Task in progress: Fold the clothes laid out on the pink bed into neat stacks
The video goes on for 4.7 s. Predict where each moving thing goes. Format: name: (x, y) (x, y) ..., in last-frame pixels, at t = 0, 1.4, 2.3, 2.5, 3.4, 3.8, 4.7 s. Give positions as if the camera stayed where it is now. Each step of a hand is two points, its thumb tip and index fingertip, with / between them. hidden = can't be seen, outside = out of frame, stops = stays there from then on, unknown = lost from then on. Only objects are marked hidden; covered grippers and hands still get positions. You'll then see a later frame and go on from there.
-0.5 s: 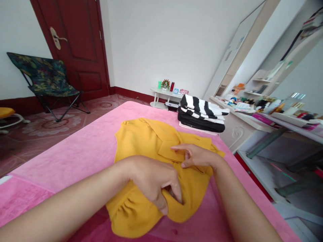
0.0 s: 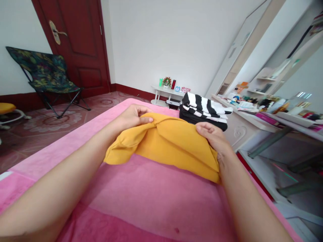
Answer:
mustard yellow top: (169, 145) (142, 150) (117, 121) stops
left hand: (154, 123)/(155, 120) (105, 149)/(112, 139) unknown

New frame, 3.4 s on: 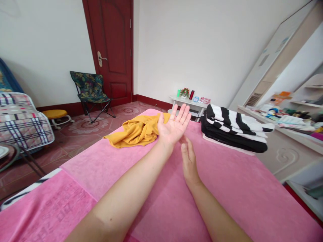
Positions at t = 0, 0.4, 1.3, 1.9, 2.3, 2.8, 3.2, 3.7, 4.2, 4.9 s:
left hand: (164, 112)/(177, 104) (168, 104)/(182, 94) (158, 99)/(171, 83) (156, 101)/(171, 87) (182, 123)/(189, 123) (238, 170)/(238, 167) (247, 178)/(250, 180) (249, 181)/(247, 179) (242, 177)/(238, 179) (231, 179)/(225, 184)
right hand: (184, 145)/(183, 135) (178, 146)/(167, 141) (174, 152)/(163, 141) (173, 146)/(165, 137) (232, 132)/(216, 129) (269, 138)/(253, 125) (272, 138)/(259, 122) (264, 142)/(257, 125) (256, 151)/(248, 137) (240, 154)/(228, 144)

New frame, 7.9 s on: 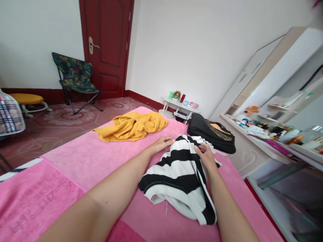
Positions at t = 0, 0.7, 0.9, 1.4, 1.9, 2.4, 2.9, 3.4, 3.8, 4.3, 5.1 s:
black and white striped sweater: (182, 175) (183, 174) (197, 165) (173, 161) (170, 163) (171, 159) (173, 161) (180, 158) (181, 170) (191, 172) (166, 154)
left hand: (177, 141)/(178, 141) (198, 150)/(197, 137) (208, 168)/(217, 135) (155, 117)/(155, 112) (165, 151)/(171, 133) (171, 121)/(165, 112) (177, 149)/(173, 151) (206, 225)/(219, 231) (168, 171)/(176, 155) (158, 145)/(154, 149) (129, 156)/(144, 136)
right hand: (197, 145)/(199, 143) (202, 138)/(197, 139) unknown

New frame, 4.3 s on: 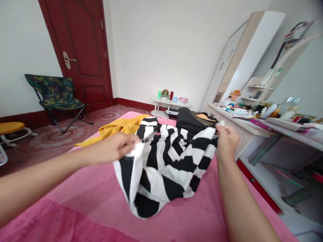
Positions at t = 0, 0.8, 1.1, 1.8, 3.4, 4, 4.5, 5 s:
black and white striped sweater: (167, 165) (152, 154) (149, 153) (141, 155) (121, 135) (115, 132) (115, 136) (115, 136)
left hand: (134, 147)/(133, 151) (116, 164)/(129, 141) (121, 150)/(127, 126) (106, 148)/(108, 147) (128, 130)/(121, 121) (133, 130)/(133, 122) (159, 153)/(159, 144) (159, 152)/(158, 145)

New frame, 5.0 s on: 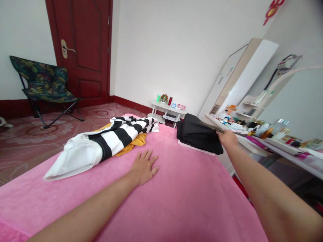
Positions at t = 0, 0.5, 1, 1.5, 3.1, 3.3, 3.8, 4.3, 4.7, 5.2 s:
black top with gold trim: (201, 133) (157, 188) (154, 193) (162, 200) (163, 168) (162, 161) (159, 157) (142, 186) (141, 175) (145, 178)
left hand: (160, 167)/(158, 156) (107, 136)/(114, 126) (130, 197)/(139, 177) (134, 186)/(135, 187) unknown
right hand: (216, 129)/(217, 131) (177, 161)/(160, 147) (198, 188)/(194, 179) (192, 194)/(187, 180) (212, 163)/(209, 155) (191, 174)/(188, 148) (191, 175)/(182, 164) (194, 169)/(183, 169) (173, 162)/(165, 140) (179, 166)/(175, 162)

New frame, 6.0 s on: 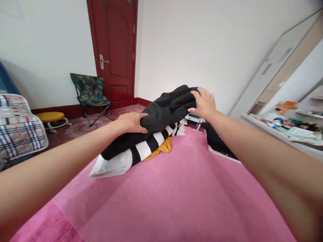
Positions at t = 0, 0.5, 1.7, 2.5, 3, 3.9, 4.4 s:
black top with gold trim: (159, 114) (152, 129) (155, 147) stops
black top with polka-dot sleeves: (218, 140) (236, 142) outside (193, 224) (194, 228) (195, 241) hidden
left hand: (149, 133)/(148, 116) (153, 138)/(148, 124) outside/(230, 220) (156, 154)/(149, 146) outside/(188, 221) (140, 228)/(140, 233) (162, 111)/(158, 107)
right hand: (187, 107)/(191, 93) (239, 149)/(245, 147) (237, 210)/(225, 206) (242, 181)/(242, 181) (226, 196)/(228, 208) outside outside

